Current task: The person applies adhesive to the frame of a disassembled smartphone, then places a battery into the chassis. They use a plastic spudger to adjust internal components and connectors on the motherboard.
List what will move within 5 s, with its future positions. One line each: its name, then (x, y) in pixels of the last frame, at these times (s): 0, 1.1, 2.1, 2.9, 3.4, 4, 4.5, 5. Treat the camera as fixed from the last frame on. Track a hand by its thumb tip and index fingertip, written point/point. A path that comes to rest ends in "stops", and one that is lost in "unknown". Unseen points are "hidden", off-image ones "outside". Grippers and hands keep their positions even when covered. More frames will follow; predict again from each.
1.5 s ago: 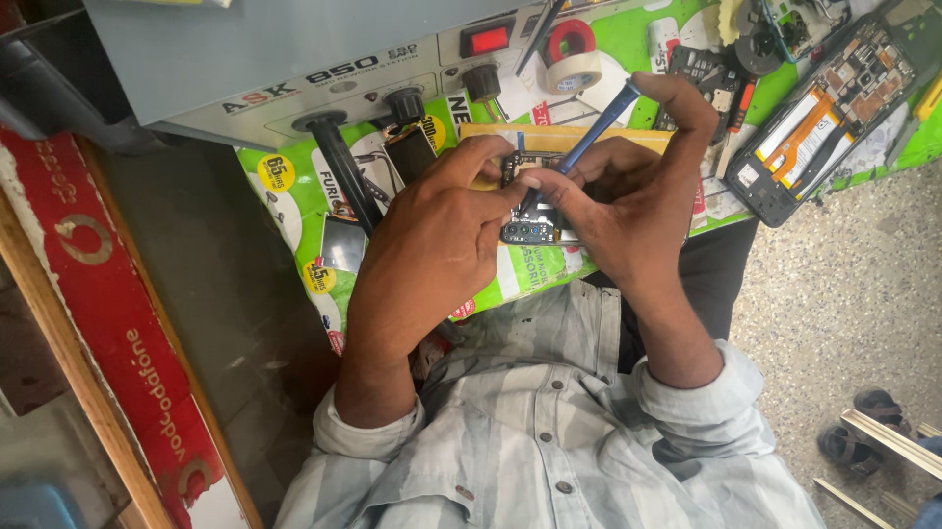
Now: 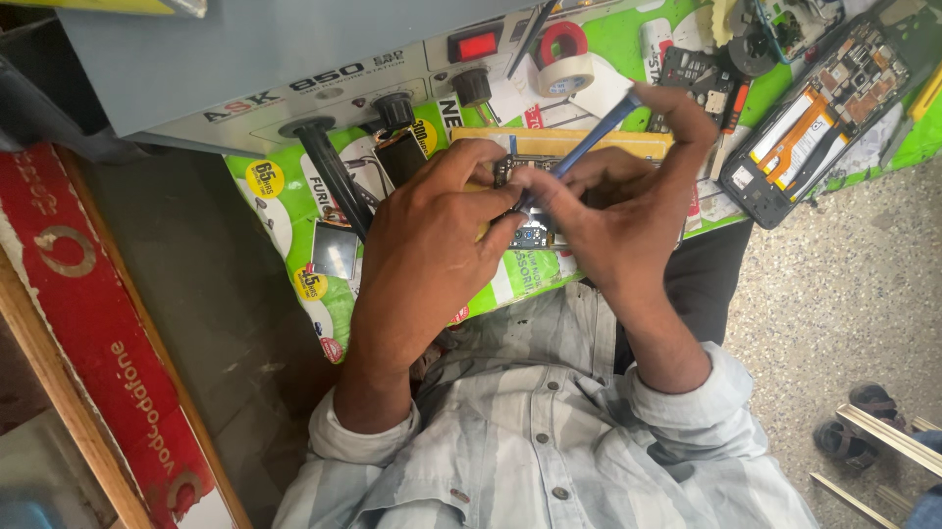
blue precision screwdriver: (584, 144) (584, 146) (624, 141) (628, 189) (623, 189) (633, 188) (602, 191) (600, 171)
left hand: (520, 222)/(515, 199) (513, 225)/(519, 194) (526, 220)/(521, 194) (512, 216)/(521, 207) (515, 217)/(521, 206) (510, 213)/(510, 205) (494, 204)/(508, 196) (495, 204)/(508, 196)
right hand: (531, 172)/(644, 105) (537, 176)/(642, 105) (565, 159)/(690, 101) (571, 193)/(702, 173) (562, 195)/(696, 170) (566, 192)/(701, 168) (544, 204)/(669, 168) (544, 189)/(668, 142)

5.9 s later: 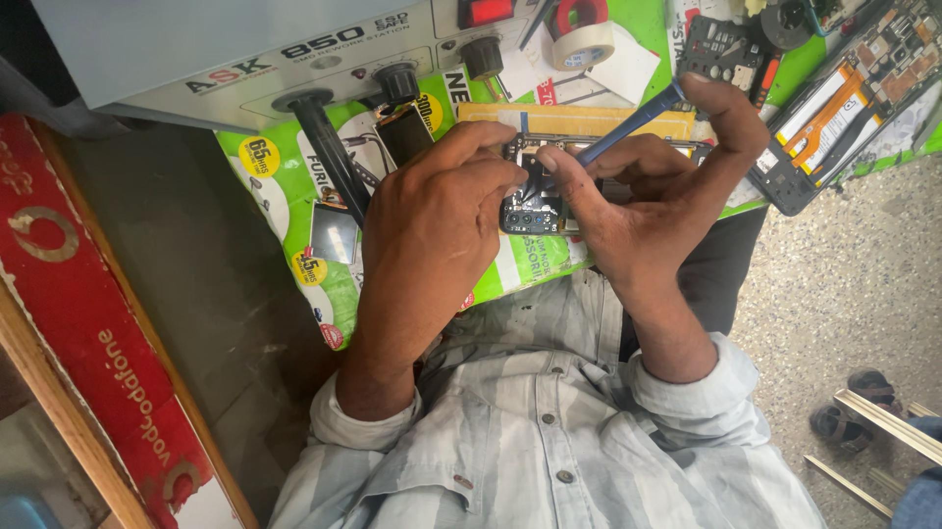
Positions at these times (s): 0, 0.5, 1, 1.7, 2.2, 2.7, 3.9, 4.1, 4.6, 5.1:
blue precision screwdriver: (618, 134) (575, 243) (591, 223) (619, 197) (601, 217) (593, 204) outside outside (680, 118) (630, 127)
left hand: (505, 183)/(519, 177) (502, 190)/(520, 172) (531, 221)/(559, 152) (532, 201)/(548, 151) (526, 197)/(549, 150) (532, 218)/(559, 165) (531, 232)/(568, 166) (533, 230)/(568, 160) (526, 228)/(537, 151) (518, 221)/(539, 132)
right hand: (555, 164)/(686, 104) (591, 245)/(557, 214) (594, 251)/(609, 232) (611, 244)/(637, 222) (622, 250)/(627, 240) (595, 241)/(617, 218) outside outside (621, 152)/(767, 67) (576, 166)/(697, 92)

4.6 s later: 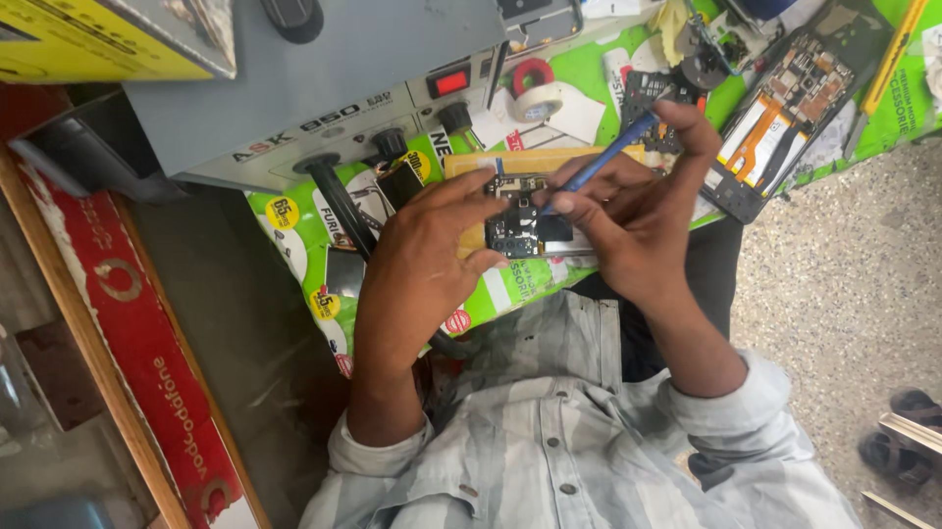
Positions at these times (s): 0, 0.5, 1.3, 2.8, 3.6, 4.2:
blue precision screwdriver: (601, 162) (567, 174) (550, 174) (530, 241) (503, 251) (526, 241)
left hand: (501, 266)/(499, 204) (494, 261)/(497, 189) (493, 258)/(496, 196) (482, 253)/(494, 200) (494, 255)/(494, 177) (500, 250)/(495, 191)
right hand: (562, 194)/(654, 116) (534, 211)/(609, 141) (524, 207)/(587, 142) (515, 250)/(529, 231) (504, 263)/(490, 244) (508, 254)/(493, 230)

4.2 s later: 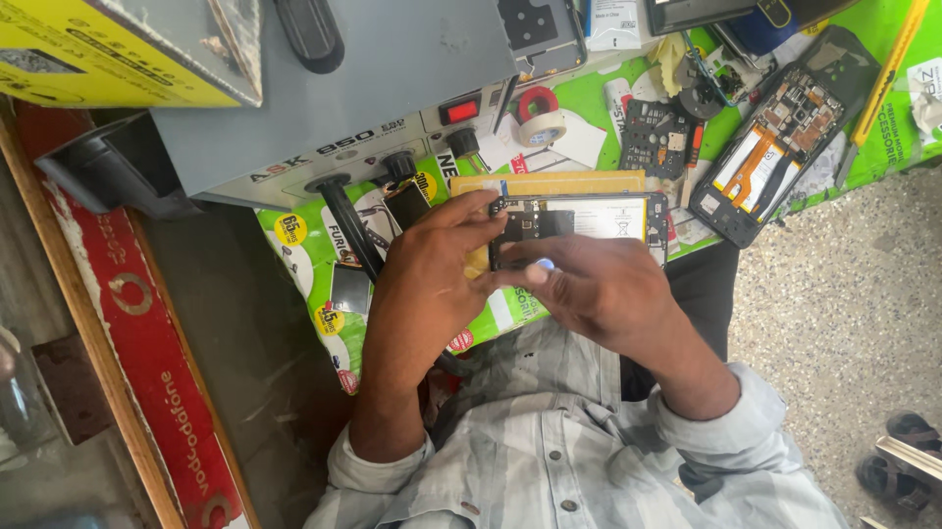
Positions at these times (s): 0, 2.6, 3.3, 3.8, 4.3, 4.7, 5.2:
blue precision screwdriver: (537, 266) hidden hidden (641, 132) (604, 214) (584, 209) (574, 215)
left hand: (509, 273)/(506, 215) (506, 285)/(496, 223) (507, 291)/(499, 228) (515, 289)/(503, 212) (519, 295)/(518, 232) stops

